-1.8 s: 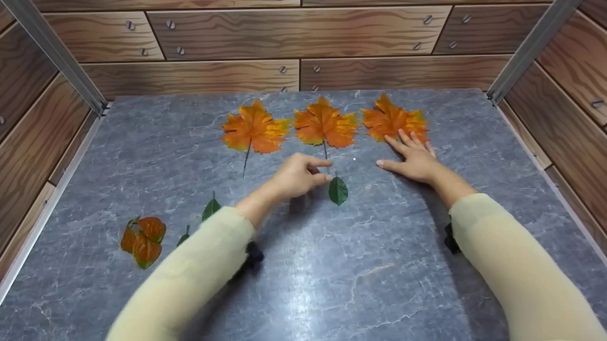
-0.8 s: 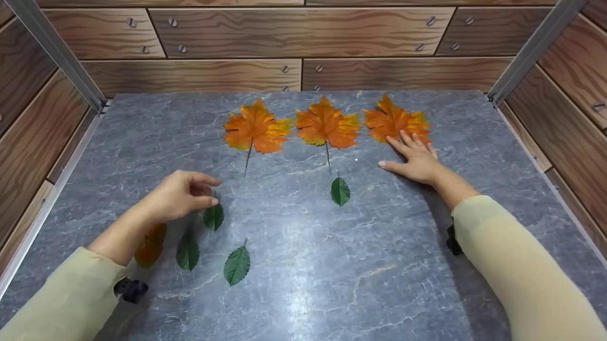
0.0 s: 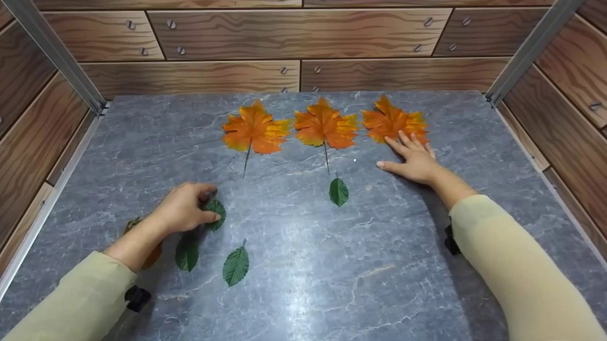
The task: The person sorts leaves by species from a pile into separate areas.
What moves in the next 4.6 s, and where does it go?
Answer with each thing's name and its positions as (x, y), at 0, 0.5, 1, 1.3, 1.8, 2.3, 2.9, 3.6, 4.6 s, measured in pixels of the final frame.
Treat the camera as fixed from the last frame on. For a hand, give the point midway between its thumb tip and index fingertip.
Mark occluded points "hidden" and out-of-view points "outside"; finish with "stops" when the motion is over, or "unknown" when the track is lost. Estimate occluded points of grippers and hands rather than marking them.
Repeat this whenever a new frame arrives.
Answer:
small green leaf: (215, 214) (217, 214) (247, 207) (281, 199) (305, 196) (310, 194) stops
left hand: (231, 206) (237, 209) (264, 202) (295, 194) (320, 194) (324, 192) (324, 193) (305, 184) (215, 218)

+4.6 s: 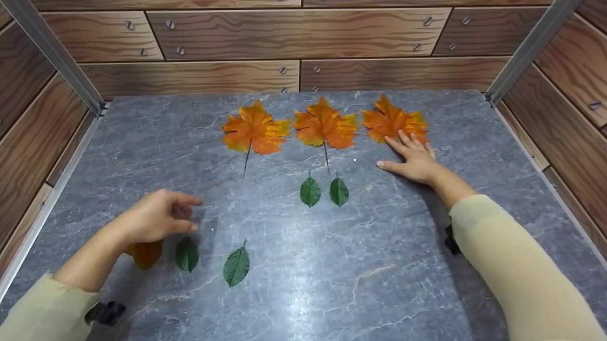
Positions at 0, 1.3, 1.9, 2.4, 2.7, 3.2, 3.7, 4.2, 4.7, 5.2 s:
small green leaf: (187, 254) (196, 248) (240, 219) (273, 201) (285, 199) (284, 196) (281, 194) stops
left hand: (215, 218) (220, 234) (255, 212) (284, 196) (296, 194) (294, 193) (291, 191) (281, 197) (258, 235) (251, 248)

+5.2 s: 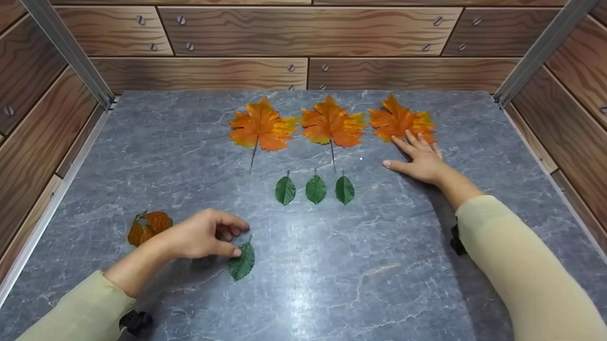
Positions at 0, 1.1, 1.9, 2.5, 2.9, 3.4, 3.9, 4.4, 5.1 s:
small green leaf: (242, 261) (241, 260) (249, 233) (258, 193) (261, 187) stops
left hand: (256, 243) (259, 251) (266, 223) (270, 185) (274, 180) (273, 181) (273, 180) (246, 174) (160, 203)

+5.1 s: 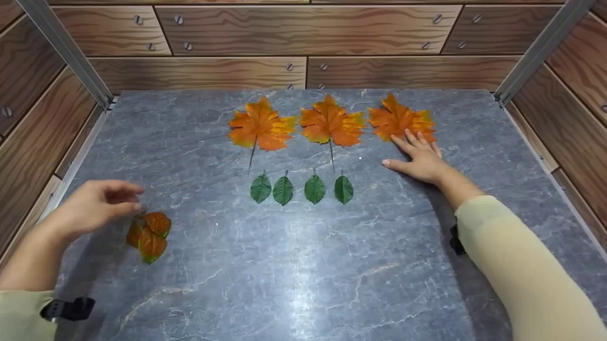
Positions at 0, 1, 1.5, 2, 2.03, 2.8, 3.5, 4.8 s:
small orange-brown oval leaf: (135, 235) (138, 237) (144, 233) (152, 226) (151, 224) (161, 173) (170, 176) (176, 174)
small orange-brown oval leaf: (158, 224) (158, 224) (166, 223) (179, 220) stops
small orange-brown oval leaf: (151, 245) (151, 245) (158, 241) (167, 237) stops
left hand: (158, 203) (150, 232) (155, 236) (157, 228) (156, 225) (171, 176) (183, 179) (186, 182)

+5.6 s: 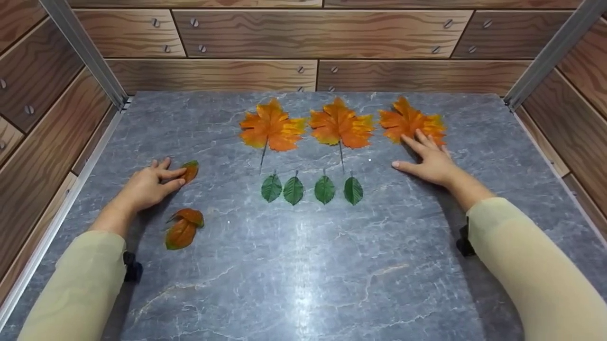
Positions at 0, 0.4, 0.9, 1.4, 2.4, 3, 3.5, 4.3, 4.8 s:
small orange-brown oval leaf: (191, 218) (191, 218) (191, 218) (191, 218) (187, 215) (191, 205) (207, 210) (208, 189) (211, 174)
right hand: (403, 153) (405, 149) (362, 136) (259, 182) (208, 233) (216, 217) (227, 209) (221, 183) (222, 177)

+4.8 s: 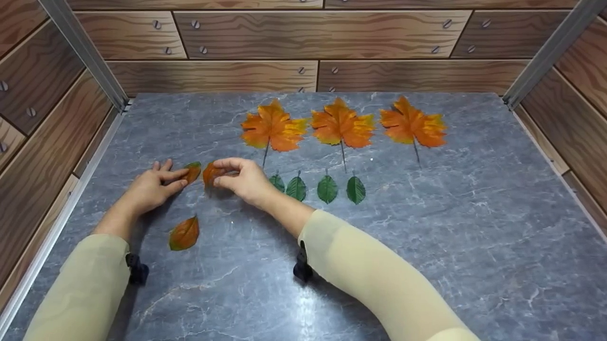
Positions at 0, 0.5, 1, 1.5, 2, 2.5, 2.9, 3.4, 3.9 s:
small orange-brown oval leaf: (184, 234) (184, 234) (184, 234) (184, 234) (184, 234) (186, 247) (194, 231) (221, 198) (234, 183)
right hand: (225, 178) (224, 176) (225, 180) (213, 205) (195, 226) (201, 235) (207, 227) (227, 199) (242, 185)

